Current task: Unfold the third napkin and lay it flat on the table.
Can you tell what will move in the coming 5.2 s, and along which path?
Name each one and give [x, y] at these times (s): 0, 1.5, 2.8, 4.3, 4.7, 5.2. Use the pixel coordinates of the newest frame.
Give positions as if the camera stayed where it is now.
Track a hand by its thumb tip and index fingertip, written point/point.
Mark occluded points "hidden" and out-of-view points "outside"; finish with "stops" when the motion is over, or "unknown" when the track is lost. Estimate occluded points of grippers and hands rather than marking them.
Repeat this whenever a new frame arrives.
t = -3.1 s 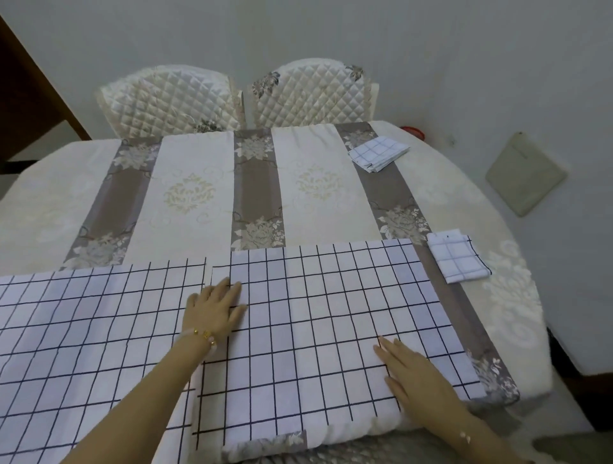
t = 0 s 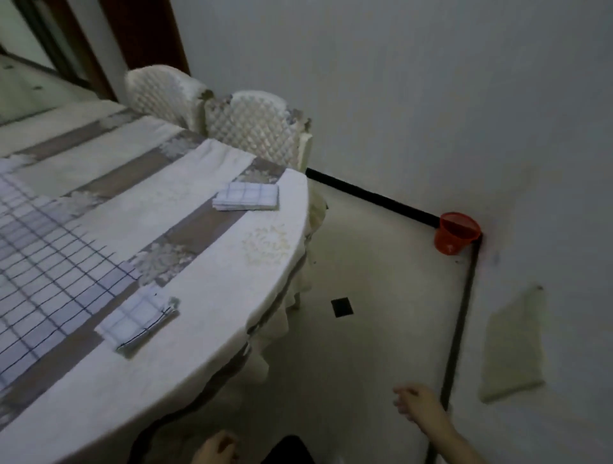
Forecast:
white grid-patterned napkin: [137, 317] [149, 302] [193, 274] [212, 278] [209, 266] [201, 259]

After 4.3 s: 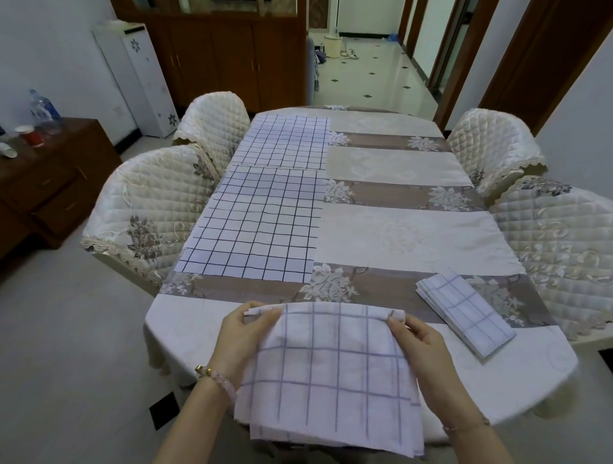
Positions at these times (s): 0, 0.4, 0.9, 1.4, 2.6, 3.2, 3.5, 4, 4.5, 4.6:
white grid-patterned napkin: [330, 373] [343, 354] [344, 340] [342, 318] [358, 362] [361, 371] [364, 367] [387, 358] [366, 352] [375, 330]
left hand: [278, 310]/[278, 315] [281, 323]/[285, 327] [324, 314]/[316, 293] [359, 323]/[351, 298] [275, 260]/[275, 268] [277, 377]/[271, 371] [273, 373]/[271, 378] [303, 352]/[293, 363] [277, 324]/[279, 320] [270, 299]/[268, 298]
right hand: [388, 317]/[374, 322] [394, 308]/[385, 321] [379, 310]/[369, 313] [362, 307]/[354, 301] [398, 289]/[399, 298] [399, 314]/[401, 323] [404, 312]/[404, 308] [308, 374]/[308, 357] [430, 326]/[442, 353] [479, 330]/[499, 361]

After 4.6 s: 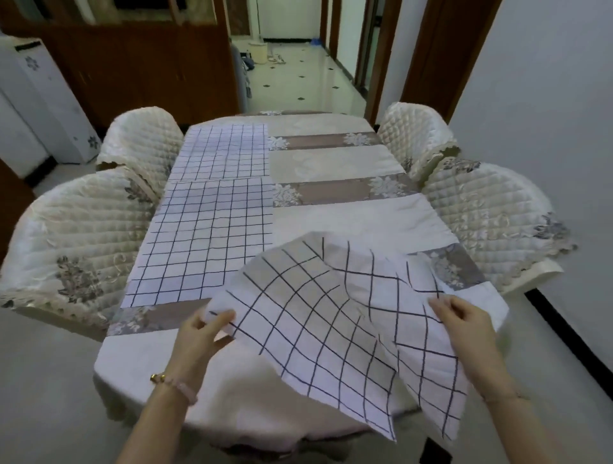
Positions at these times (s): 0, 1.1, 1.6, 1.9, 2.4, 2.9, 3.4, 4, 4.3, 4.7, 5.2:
white grid-patterned napkin: [340, 320] outside outside outside [609, 207] [517, 143] [422, 122] [354, 141] [343, 152] [345, 157] [347, 150]
left hand: [234, 313]/[232, 313] [601, 354]/[585, 356] outside outside [543, 168]/[547, 168] [481, 118]/[478, 128] [400, 104]/[402, 109] [343, 145]/[346, 145] [331, 158]/[334, 158] [329, 166]/[324, 175] [377, 168]/[370, 172]
right hand: [428, 299]/[447, 322] outside outside outside outside [533, 112]/[530, 117] [420, 80]/[419, 88] [333, 103]/[337, 109] [318, 117]/[322, 122] [314, 116]/[311, 120] [348, 122]/[342, 124]

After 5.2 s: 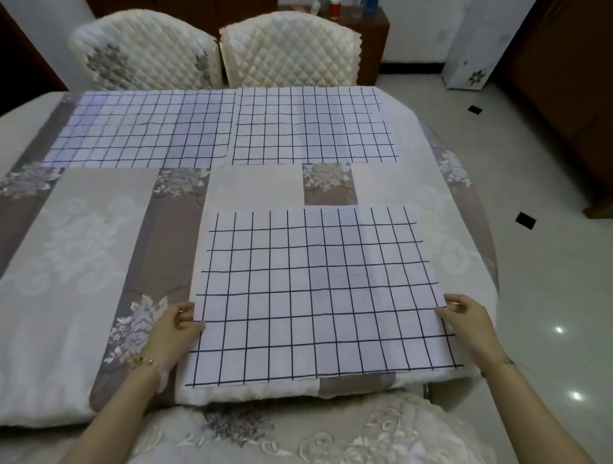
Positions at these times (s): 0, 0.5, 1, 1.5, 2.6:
left hand: [203, 322]/[197, 304] [255, 318]/[260, 302] [285, 317]/[285, 304] [286, 320]/[289, 302] [231, 275]/[229, 250]
right hand: [436, 308]/[440, 298] [391, 292]/[386, 276] [380, 249]/[380, 234] [369, 315]/[357, 295] [354, 352]/[345, 342]

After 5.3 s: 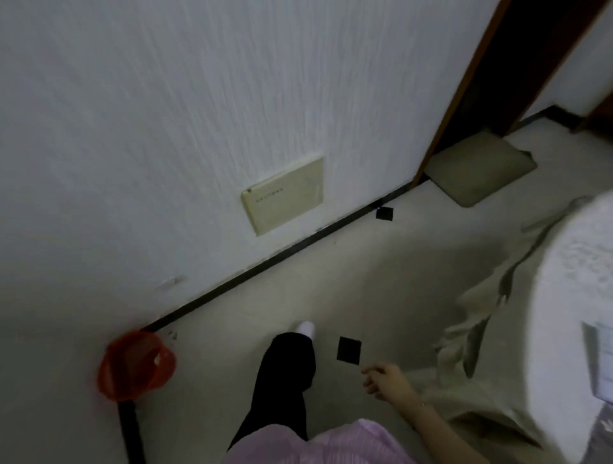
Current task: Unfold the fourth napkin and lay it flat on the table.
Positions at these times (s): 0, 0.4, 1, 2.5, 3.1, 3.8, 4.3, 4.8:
white grid-patterned napkin: [603, 364] [603, 364] [603, 364] outside outside outside outside outside

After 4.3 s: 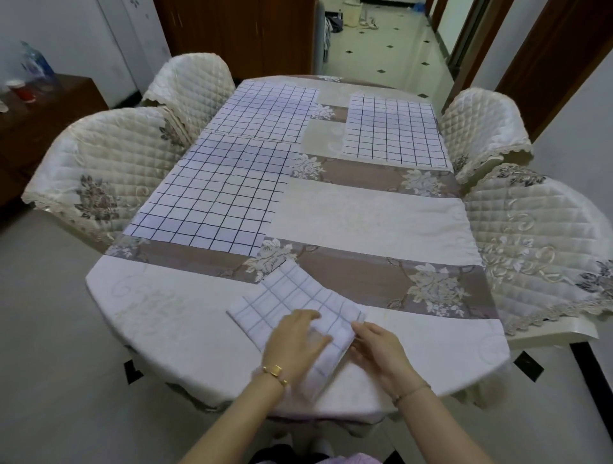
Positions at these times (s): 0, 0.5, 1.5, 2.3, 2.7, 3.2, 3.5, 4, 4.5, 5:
white grid-patterned napkin: [297, 316] [328, 321] [280, 317] [277, 337] [286, 335] [295, 347] [305, 350] [311, 344] [355, 358] [443, 389]
left hand: [333, 335]/[320, 315] [304, 299]/[306, 305] [273, 350]/[275, 354] [231, 337]/[228, 320] [264, 340]/[264, 313] [325, 332]/[323, 321] [303, 316]/[306, 326] [204, 311]/[196, 325] [258, 297]/[258, 309] [344, 278]/[350, 285]
right hand: [350, 325]/[347, 330] [368, 318]/[361, 324] [346, 371]/[345, 357] [317, 322]/[324, 309] [323, 319]/[326, 321] [310, 324]/[311, 316] [316, 321]/[308, 322] [422, 328]/[419, 326] [503, 401]/[489, 400] outside

